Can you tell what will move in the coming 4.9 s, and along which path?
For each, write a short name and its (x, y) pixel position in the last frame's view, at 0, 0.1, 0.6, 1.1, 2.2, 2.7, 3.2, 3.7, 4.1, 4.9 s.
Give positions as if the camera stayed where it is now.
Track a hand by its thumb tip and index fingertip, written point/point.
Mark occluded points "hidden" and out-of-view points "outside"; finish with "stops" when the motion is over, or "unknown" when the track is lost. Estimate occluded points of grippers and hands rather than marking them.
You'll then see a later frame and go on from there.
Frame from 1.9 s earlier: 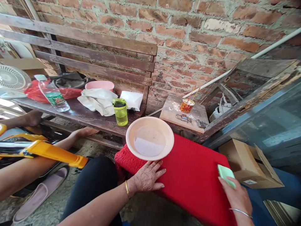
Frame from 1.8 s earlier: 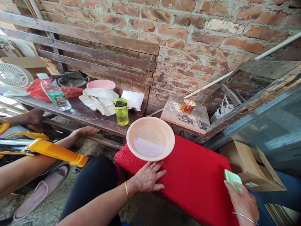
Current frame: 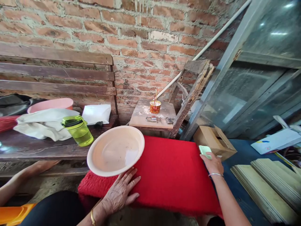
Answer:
light green scrub brush: (206, 152) (190, 150) (203, 157) (205, 164) hidden (184, 162) (219, 185) (212, 182) (225, 186) (195, 173)
left hand: (136, 193)/(140, 178) (135, 192)/(140, 177) (134, 190)/(138, 176) (132, 188)/(137, 176) (137, 192)/(139, 176) (136, 189)/(138, 178) (135, 187)/(137, 177) (134, 185)/(136, 176) (135, 185)/(137, 176) (140, 189)/(139, 177)
right hand: (201, 154)/(204, 153) (188, 155)/(190, 153) (202, 162)/(203, 159) (208, 163)/(205, 163) unknown

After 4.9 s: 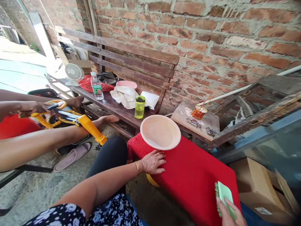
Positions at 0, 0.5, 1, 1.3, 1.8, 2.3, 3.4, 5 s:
light green scrub brush: (225, 198) (178, 151) (224, 185) (184, 171) (167, 166) hidden (190, 193) outside
left hand: (164, 171)/(166, 162) (165, 173)/(165, 165) (165, 168)/(164, 164) (165, 167)/(168, 163) (157, 162)/(157, 162) (151, 157)/(153, 156) (162, 164)/(163, 161) (164, 163)/(165, 161)
right hand: (215, 192)/(217, 193) (171, 150)/(176, 151) (214, 179)/(220, 185) (182, 174)/(187, 173) (166, 172)/(168, 167) unknown

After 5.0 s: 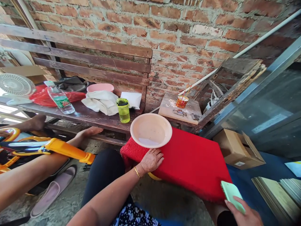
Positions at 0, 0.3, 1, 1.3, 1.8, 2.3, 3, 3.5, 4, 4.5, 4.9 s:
light green scrub brush: (233, 196) (219, 177) (179, 132) (219, 145) (175, 134) (228, 154) (172, 127) (228, 149) (175, 136) (227, 154) (178, 139)
right hand: (228, 199)/(232, 198) (212, 175)/(215, 174) (180, 137)/(180, 134) (217, 146)/(219, 147) (174, 140)/(174, 137) (222, 154)/(224, 155) (171, 134)/(171, 131) (222, 148)/(225, 150) (174, 141)/(174, 138) (223, 154)/(226, 156) (178, 145)/(178, 141)

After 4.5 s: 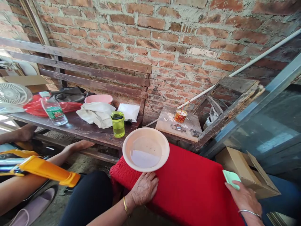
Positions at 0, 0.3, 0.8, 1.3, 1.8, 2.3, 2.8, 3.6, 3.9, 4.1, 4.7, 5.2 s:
light green scrub brush: (232, 180) (176, 158) (236, 185) (175, 160) (230, 184) (179, 168) (227, 182) (213, 164) (230, 177) (192, 170) (169, 165) (235, 188)
right hand: (228, 179)/(232, 181) (176, 166)/(176, 161) (231, 185)/(233, 186) (175, 167)/(175, 163) (225, 184)/(227, 184) (180, 177)/(180, 172) (221, 184)/(224, 183) (210, 167)/(213, 166) (224, 178)/(228, 180) (190, 174)/(192, 171) (166, 170)/(168, 167) (228, 189)/(233, 192)

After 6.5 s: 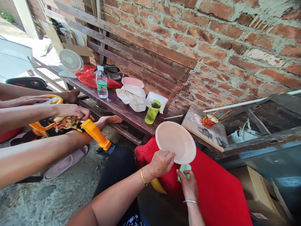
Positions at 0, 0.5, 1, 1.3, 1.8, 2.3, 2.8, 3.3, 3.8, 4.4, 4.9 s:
light green scrub brush: (185, 171) (175, 174) (177, 178) (213, 202) (193, 197) (206, 216) outside outside outside outside outside
left hand: (171, 158)/(174, 156) (172, 157)/(174, 155) (176, 163)/(179, 162) (183, 184)/(187, 182) (177, 177)/(181, 174) (177, 175)/(178, 171) (177, 174)/(177, 172) (175, 172)/(177, 172) stops
right hand: (179, 168)/(183, 173) (173, 181)/(175, 179) (177, 187)/(179, 184) (208, 209)/(212, 207) (192, 206)/(192, 200) outside/(207, 221) outside outside unknown

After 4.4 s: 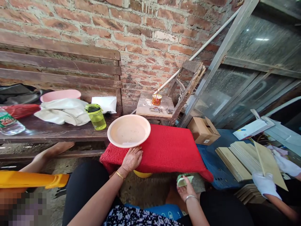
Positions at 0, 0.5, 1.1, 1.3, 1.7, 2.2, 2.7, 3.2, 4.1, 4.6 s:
light green scrub brush: (184, 180) (162, 194) (182, 148) (207, 153) (168, 145) (192, 144) (195, 141) (173, 156) (189, 146) (167, 154)
right hand: (183, 171)/(183, 176) (166, 207)/(161, 185) (182, 154)/(181, 148) (202, 153)/(205, 153) (168, 151)/(167, 147) (190, 148)/(191, 145) (193, 142)/(195, 141) (174, 163)/(172, 158) (188, 150)/(189, 147) (166, 159)/(168, 155)

